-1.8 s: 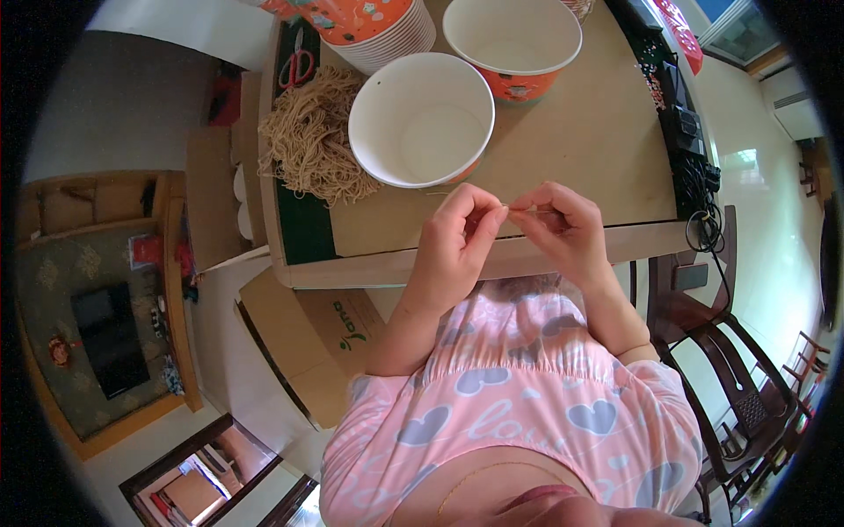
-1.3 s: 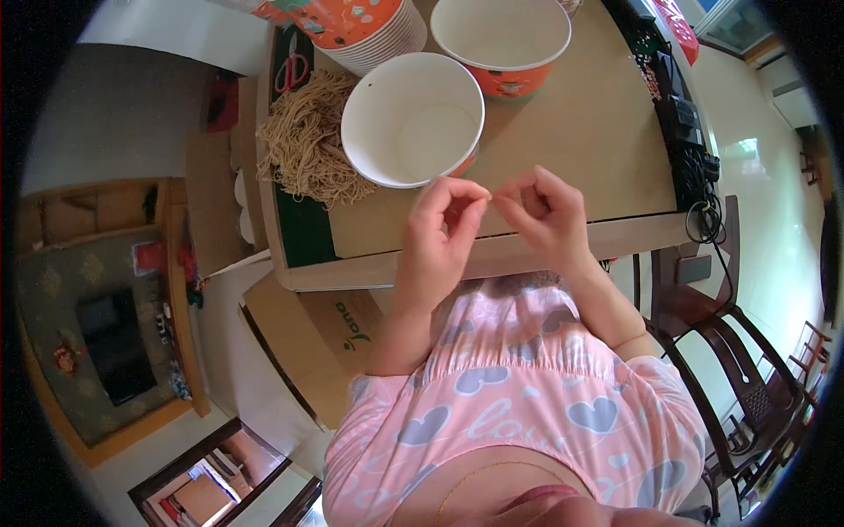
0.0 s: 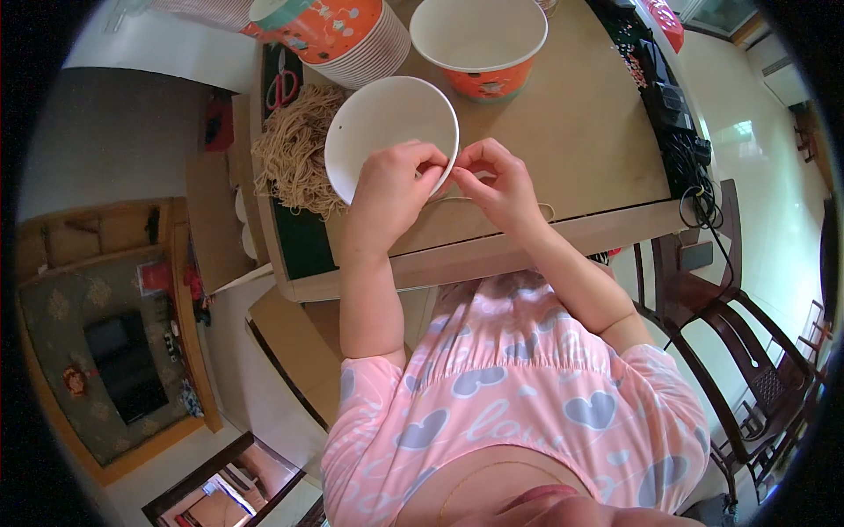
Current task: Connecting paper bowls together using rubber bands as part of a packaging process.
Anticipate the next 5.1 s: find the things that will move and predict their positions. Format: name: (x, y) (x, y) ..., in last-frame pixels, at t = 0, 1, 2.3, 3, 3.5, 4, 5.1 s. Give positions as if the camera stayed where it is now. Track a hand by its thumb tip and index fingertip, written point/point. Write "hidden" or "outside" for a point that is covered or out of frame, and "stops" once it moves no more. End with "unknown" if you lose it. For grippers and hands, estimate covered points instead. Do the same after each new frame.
orange paper bowl with white inside: (392, 137) (384, 152) (401, 123) (423, 169) (432, 165) (434, 158) (412, 156)
tan string: (456, 199) (449, 196) (475, 205) (489, 206) (500, 206) (513, 182) (480, 173)
left hand: (438, 167)/(441, 162) (427, 150)/(427, 150) (460, 174)/(464, 174) (477, 238)/(476, 213) (486, 225)/(478, 214) (510, 200)/(499, 200) (464, 200)/(467, 198)
right hand: (453, 171)/(459, 166) (448, 164)/(456, 156) (428, 167)/(435, 157) (490, 200)/(481, 188) (503, 193)/(500, 187) (531, 167)/(529, 150) (498, 155)/(492, 154)

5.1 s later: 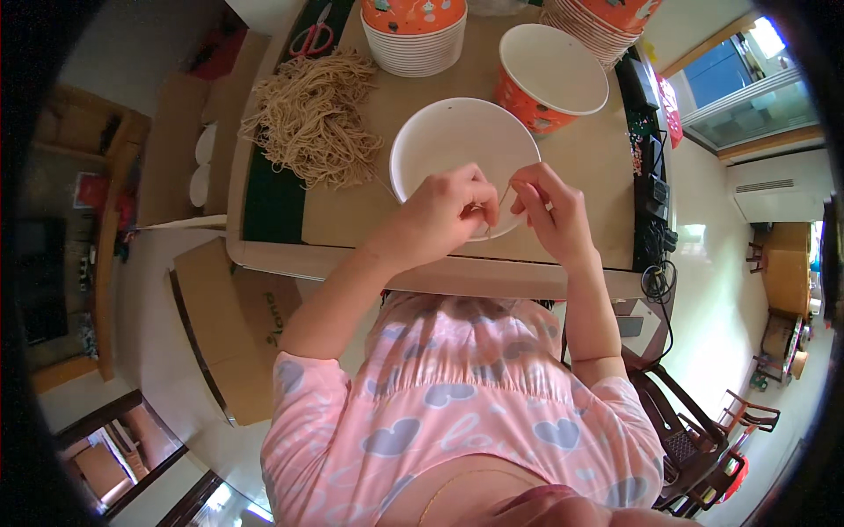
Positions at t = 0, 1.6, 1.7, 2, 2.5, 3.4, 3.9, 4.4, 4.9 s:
orange paper bowl with white inside: (464, 158) (439, 157) (439, 156) (435, 159) (431, 163) (432, 164) (429, 162) (426, 161) (421, 154)
tan string: (502, 198) (471, 209) (471, 208) (474, 205) (478, 209) (472, 204) (468, 206) (458, 200) (468, 186)
left hand: (480, 216)/(485, 216) (474, 207)/(477, 198) (473, 208)/(476, 200) (466, 202)/(467, 189) (467, 208)/(472, 191) (459, 205)/(461, 191) (453, 200)/(451, 195) (445, 193)/(442, 185) (456, 192)/(451, 185)
right hand: (522, 188)/(517, 185) (490, 215)/(486, 196) (486, 214)/(485, 197) (483, 207)/(488, 206) (488, 209)/(490, 205) (480, 212)/(484, 207) (476, 218)/(483, 203) (472, 208)/(477, 201) (475, 198)/(477, 174)

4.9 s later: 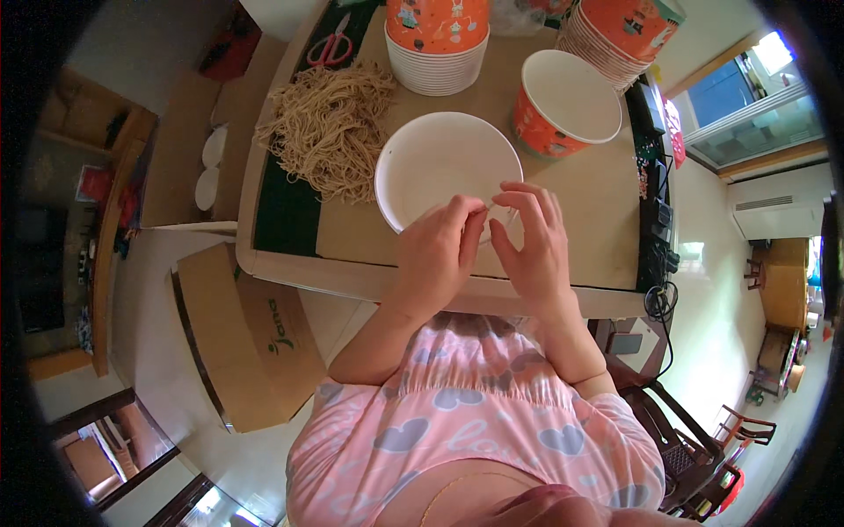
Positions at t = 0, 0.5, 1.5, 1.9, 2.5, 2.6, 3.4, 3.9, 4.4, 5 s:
orange paper bowl with white inside: (448, 177) (465, 177) (470, 177) (469, 177) (471, 181) (468, 180) (465, 176) (461, 168) (475, 179) (506, 164)
tan string: (492, 211) (500, 225) (490, 235) (489, 234) (502, 215) (507, 214) (529, 232) (500, 228) (406, 175) (464, 214)
left hand: (481, 216)/(476, 208) (479, 210)/(475, 203) (476, 207)/(472, 203) (479, 208)/(475, 203) (499, 221)/(490, 206) (503, 224)/(497, 210) (523, 230)/(521, 244) (489, 195)/(496, 208) (339, 217)/(358, 230) (452, 258)/(458, 263)
right hand: (497, 222)/(502, 199) (493, 225)/(499, 213) (500, 224)/(505, 213) (498, 221)/(499, 213) (506, 218)/(510, 210) (510, 218)/(514, 211) (525, 234)/(529, 227) (517, 221)/(535, 206) (486, 117)/(482, 109) (502, 287)/(489, 285)

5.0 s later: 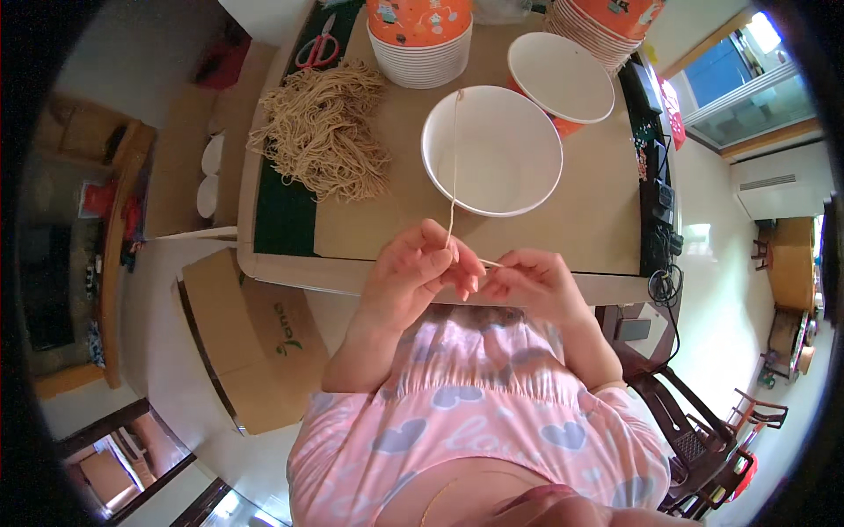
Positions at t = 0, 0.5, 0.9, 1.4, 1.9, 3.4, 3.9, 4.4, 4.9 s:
orange paper bowl with white inside: (492, 150) (492, 150) (492, 150) (492, 150) (492, 150) (474, 149) (475, 159) (480, 181) (482, 179)
tan string: (452, 204) (455, 220) (461, 208) (460, 206) (465, 196) (432, 150) (438, 155) (509, 249) (456, 184)
left hand: (439, 249)/(447, 254) (459, 249)/(462, 244) (519, 266)/(520, 235) (521, 253)/(505, 227) (516, 237)/(512, 237) (508, 197)/(505, 191) (474, 227)/(476, 214) (483, 233)/(486, 187) (514, 246)/(504, 231)
right hand: (497, 276)/(485, 275) (551, 227)/(551, 215) (568, 235)/(535, 198) (572, 256)/(560, 190) (521, 243)/(526, 232) (525, 208)/(525, 202) (524, 196)/(527, 189) (522, 228)/(524, 223) (525, 229)/(526, 225)

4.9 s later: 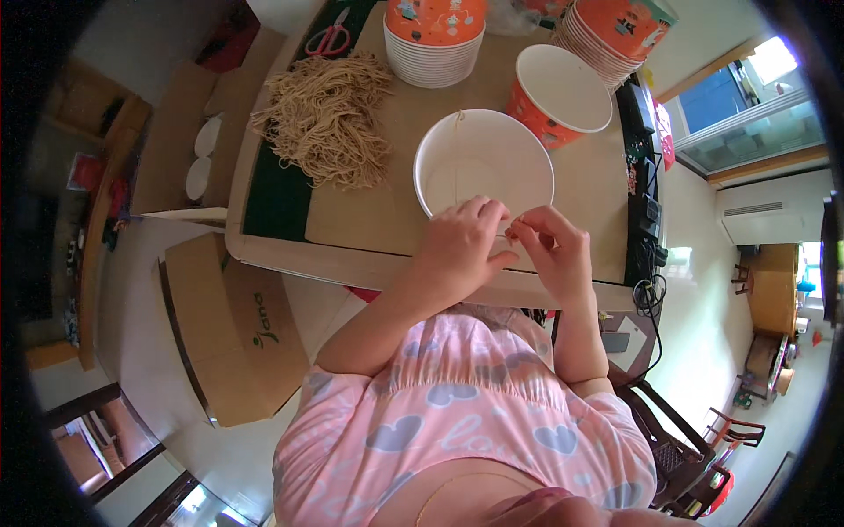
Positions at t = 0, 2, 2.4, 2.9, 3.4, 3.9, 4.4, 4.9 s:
orange paper bowl with white inside: (484, 175) (474, 185) (474, 185) (471, 181) (466, 181) (465, 178) (466, 183) (465, 185)
tan string: (458, 178) (438, 191) (436, 185) (510, 226) stops
left hand: (509, 243)/(501, 227) (518, 245)/(516, 244) (488, 256)/(487, 239) (503, 243)/(498, 237) (504, 223)/(504, 229) (500, 225)/(500, 221) stops
right hand: (520, 227)/(521, 224) (550, 232)/(551, 218) (529, 224)/(527, 218) (517, 227)/(521, 222) (510, 236)/(520, 231) (513, 237)/(515, 221) (511, 231)/(517, 227) (510, 228)/(517, 224)

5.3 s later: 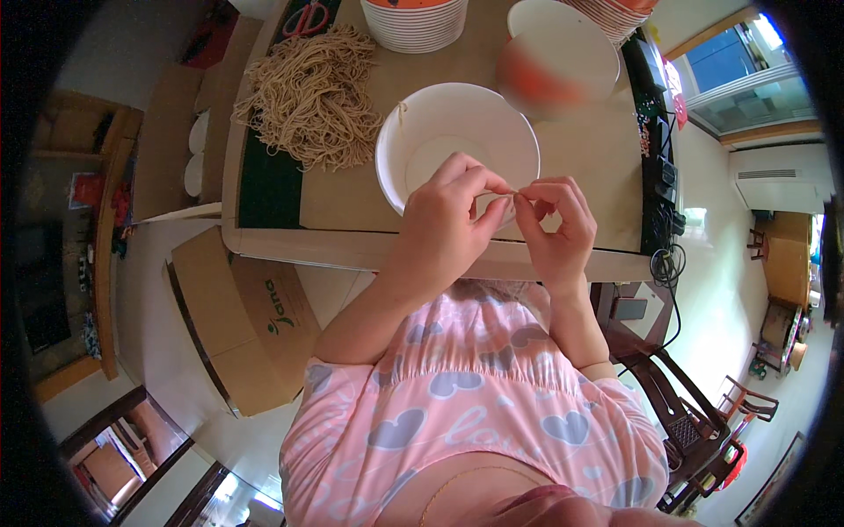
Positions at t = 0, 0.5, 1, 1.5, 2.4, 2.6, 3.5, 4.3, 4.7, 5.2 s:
orange paper bowl with white inside: (458, 150) (457, 156) (458, 152) (458, 155) (458, 156) (458, 155) (457, 167) (448, 167) (444, 174) (463, 189)
tan string: (512, 194) (515, 195) (509, 197) (495, 198) (498, 191) (497, 190) (499, 188) (528, 195) (547, 175) (505, 101)
left hand: (501, 203)/(497, 193) (507, 203)/(506, 192) (497, 189)/(496, 181) (482, 194)/(485, 180) (482, 196)/(483, 186) (484, 192)/(483, 185) (488, 190)/(485, 183) (514, 196)/(505, 199) (541, 176)/(538, 178) (482, 103)/(499, 108)
right hand: (518, 198)/(526, 194) (519, 198)/(526, 194) (517, 198)/(525, 190) (507, 205)/(514, 197) (508, 200)/(515, 196) (508, 200)/(514, 193) (508, 198)/(512, 192) (531, 200)/(536, 194) (535, 198)/(551, 168) (523, 176)/(537, 139)

